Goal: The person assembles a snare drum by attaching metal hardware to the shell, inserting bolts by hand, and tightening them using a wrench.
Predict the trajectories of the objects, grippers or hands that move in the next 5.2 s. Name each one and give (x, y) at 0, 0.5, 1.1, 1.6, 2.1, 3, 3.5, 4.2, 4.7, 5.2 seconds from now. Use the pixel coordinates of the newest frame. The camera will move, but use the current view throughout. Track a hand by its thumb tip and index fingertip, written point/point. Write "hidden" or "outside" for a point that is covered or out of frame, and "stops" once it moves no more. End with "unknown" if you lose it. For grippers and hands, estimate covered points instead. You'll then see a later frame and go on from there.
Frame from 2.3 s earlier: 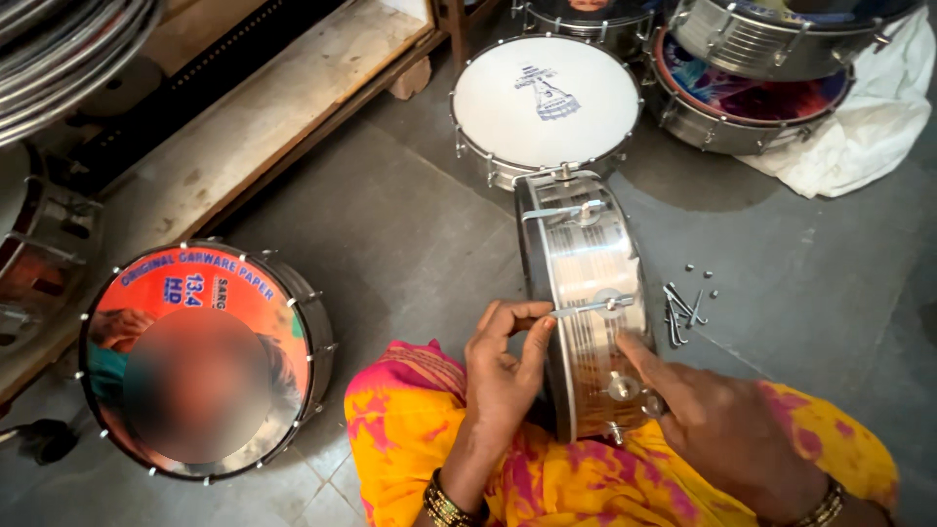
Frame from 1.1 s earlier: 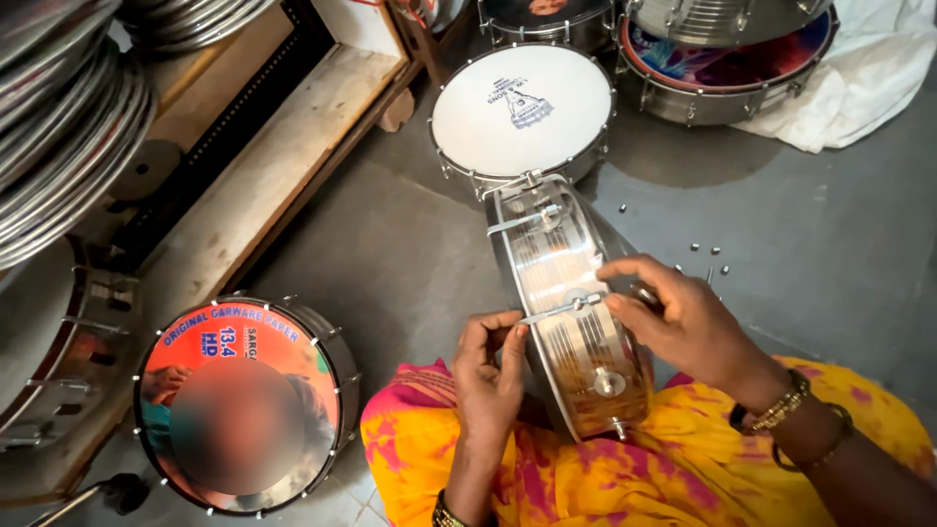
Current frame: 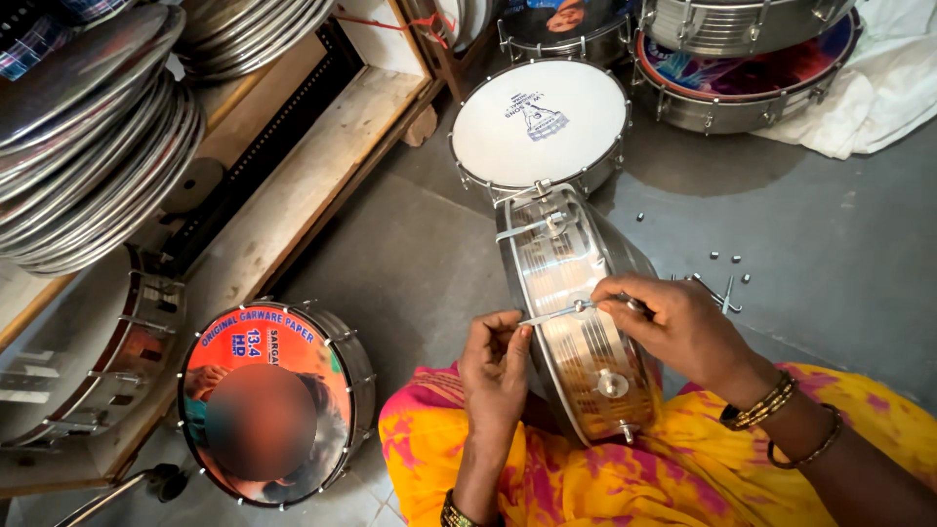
small metal wrench: (637, 306) (613, 317) (619, 316) (619, 317) (615, 321) (611, 319) (616, 325) (616, 318) (622, 328) (617, 335)
left hand: (525, 331)/(515, 320) (524, 333)/(513, 315) (523, 335)/(515, 319) (523, 336)/(514, 321) (523, 336)/(513, 322) (520, 334)/(519, 327) (518, 336)/(518, 329) (519, 337)/(519, 330) (524, 333)/(522, 330) (515, 323)/(511, 345)
right hand: (606, 313)/(600, 297) (608, 324)/(595, 287) (606, 324)/(604, 289) (606, 324)/(597, 293) (606, 328)/(594, 295) (600, 325)/(593, 292) (602, 327)/(591, 295) (600, 329)/(598, 289) (607, 332)/(600, 300) (606, 340)/(605, 303)

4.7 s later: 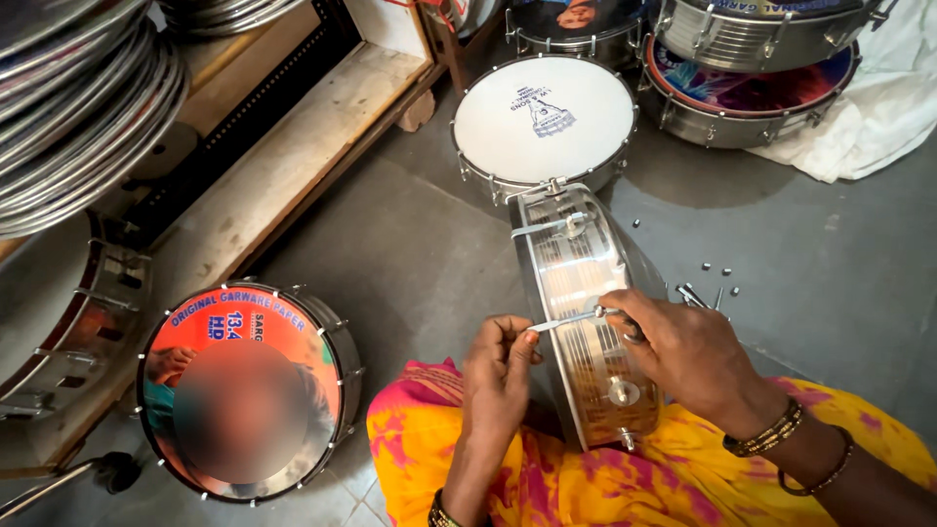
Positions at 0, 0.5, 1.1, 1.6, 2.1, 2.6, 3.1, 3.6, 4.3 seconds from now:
small metal wrench: (632, 331) (628, 338) (656, 324) (741, 263) hidden hidden hidden hidden (670, 297)
hooked metal tension bolt: (565, 321) (568, 321) (559, 338) (682, 374) (740, 297) hidden hidden hidden hidden
hooked metal tension bolt: (548, 225) (548, 225) (548, 225) (548, 225) (548, 225) hidden hidden hidden (588, 353)
left hand: (531, 332)/(528, 329) (525, 321)/(518, 343) (515, 351)/(527, 373) (637, 380)/(621, 367) (743, 319)/(725, 292) (532, 220)/(497, 192) (528, 255)/(497, 228) (535, 323)/(503, 274) (567, 360)/(565, 350)
right hand: (617, 334)/(612, 302) (616, 342)/(618, 305) (648, 306)/(667, 301) (736, 273)/(735, 269) (731, 314)/(727, 316) (702, 316)/(698, 318) (639, 323)/(638, 328) (632, 316)/(633, 321) (682, 258)/(679, 259)

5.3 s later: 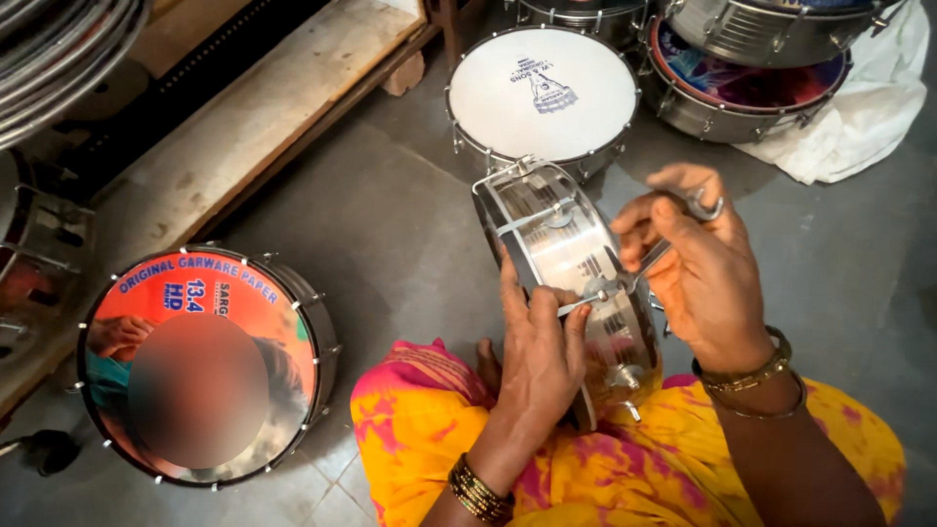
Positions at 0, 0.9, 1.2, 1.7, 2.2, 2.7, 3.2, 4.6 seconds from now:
steel snare drum: (574, 285) (571, 294) (578, 291) (601, 295) (607, 292) (615, 295) (624, 290) (635, 294)
small metal wrench: (671, 239) (640, 248) (666, 248) (714, 248) (671, 261) (673, 258) (676, 255) (657, 367)
hooked metal tension bolt: (589, 300) (596, 311) (587, 304) (608, 314) (616, 324) (618, 306) (625, 318) (635, 307)
left hand: (582, 304)/(564, 290) (599, 318)/(574, 300) (593, 305)/(569, 291) (608, 318)/(583, 300) (620, 328)/(593, 310) (612, 311)/(589, 293) (623, 324)/(600, 301) (629, 311)/(608, 290)
right hand: (671, 204)/(663, 183) (619, 225)/(602, 206) (625, 295)/(626, 290) (710, 239)/(718, 188) (658, 251)/(647, 223) (718, 347)/(722, 333) (667, 241)/(646, 213) (642, 416)/(645, 411)

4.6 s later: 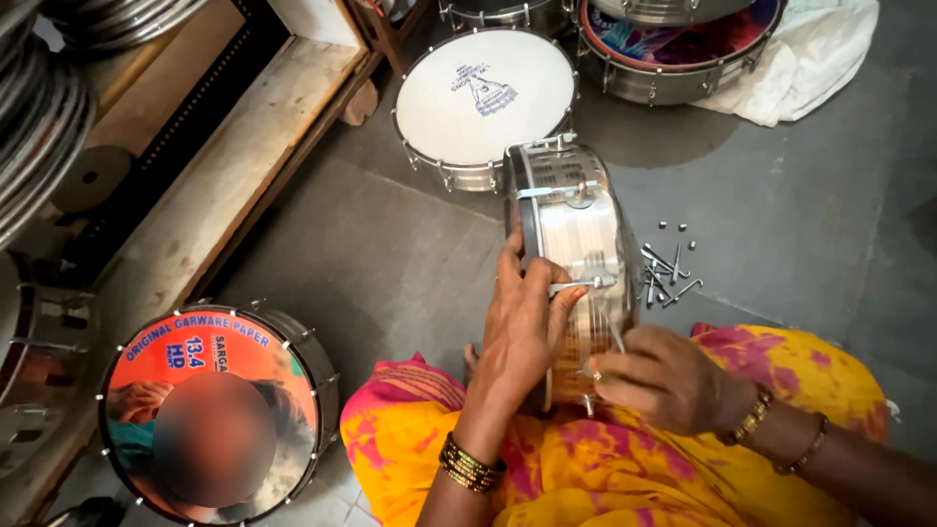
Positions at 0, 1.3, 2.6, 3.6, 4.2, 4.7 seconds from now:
small metal wrench: (616, 337) (739, 283) (633, 360) (646, 293) (640, 335) (648, 304)
right hand: (611, 386)/(610, 381) (737, 278)/(715, 285) (638, 358)/(596, 301) (622, 298)/(625, 270) (630, 327)/(605, 273) (617, 301)/(618, 273)

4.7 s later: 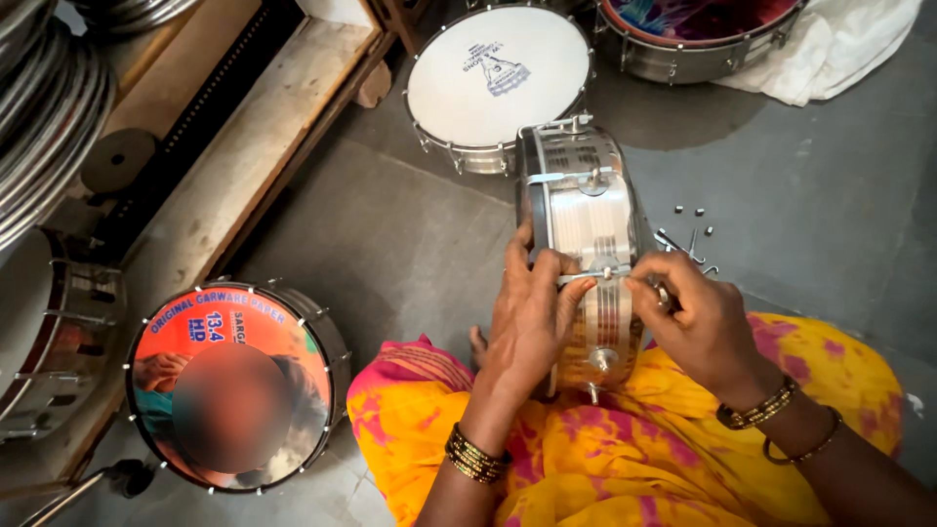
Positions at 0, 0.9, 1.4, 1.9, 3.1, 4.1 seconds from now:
steel snare drum: (583, 258) (586, 256) (583, 259) (583, 258) (587, 261) (601, 252)
left hand: (589, 280)/(564, 266) (589, 284)/(568, 270) (588, 283)/(567, 269) (587, 287)/(562, 273) (584, 284)/(567, 275) (579, 288)/(545, 271)

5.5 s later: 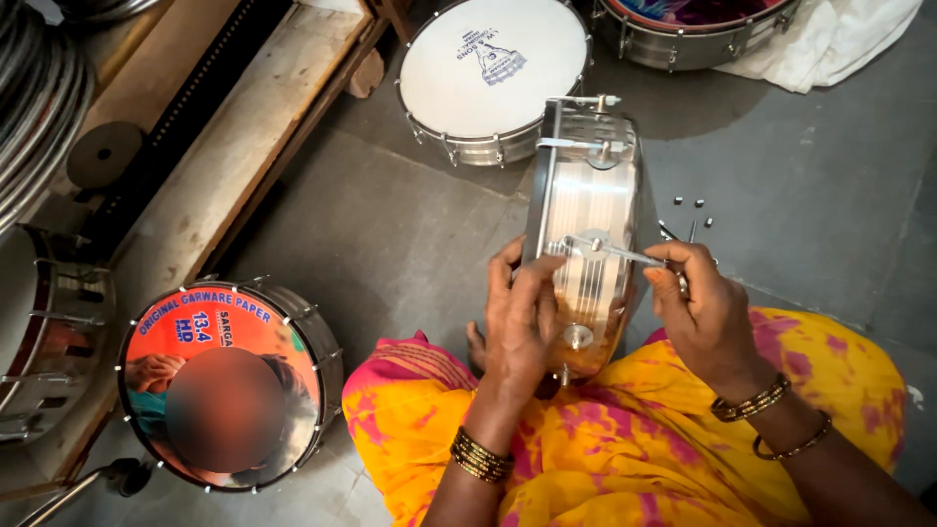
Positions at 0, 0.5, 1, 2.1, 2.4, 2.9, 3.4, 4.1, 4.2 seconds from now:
steel snare drum: (589, 239) (573, 242) (560, 235) (562, 252) (556, 260) (563, 280) (563, 276) (553, 274) (550, 275)
small metal wrench: (682, 281) (716, 283) hidden (653, 246) (646, 239) (704, 165) (626, 183) (592, 189) hidden
hooked metal tension bolt: (615, 252) (629, 249) (518, 244) hidden hidden hidden hidden hidden hidden
left hand: (546, 278)/(556, 253) (533, 290)/(550, 238) (532, 287)/(530, 245) (527, 309)/(497, 272) (530, 217)/(495, 174) (534, 246)/(518, 211) (555, 250)/(543, 234) (551, 254)/(539, 232) (545, 245)/(528, 225)
right hand: (654, 272)/(657, 252) (678, 259)/(675, 246) (508, 261)/(520, 236) (644, 212)/(635, 223) (642, 213)/(641, 234) (707, 120)/(707, 119) (631, 126)/(622, 111) (582, 157)/(584, 150) (600, 222)/(601, 217)

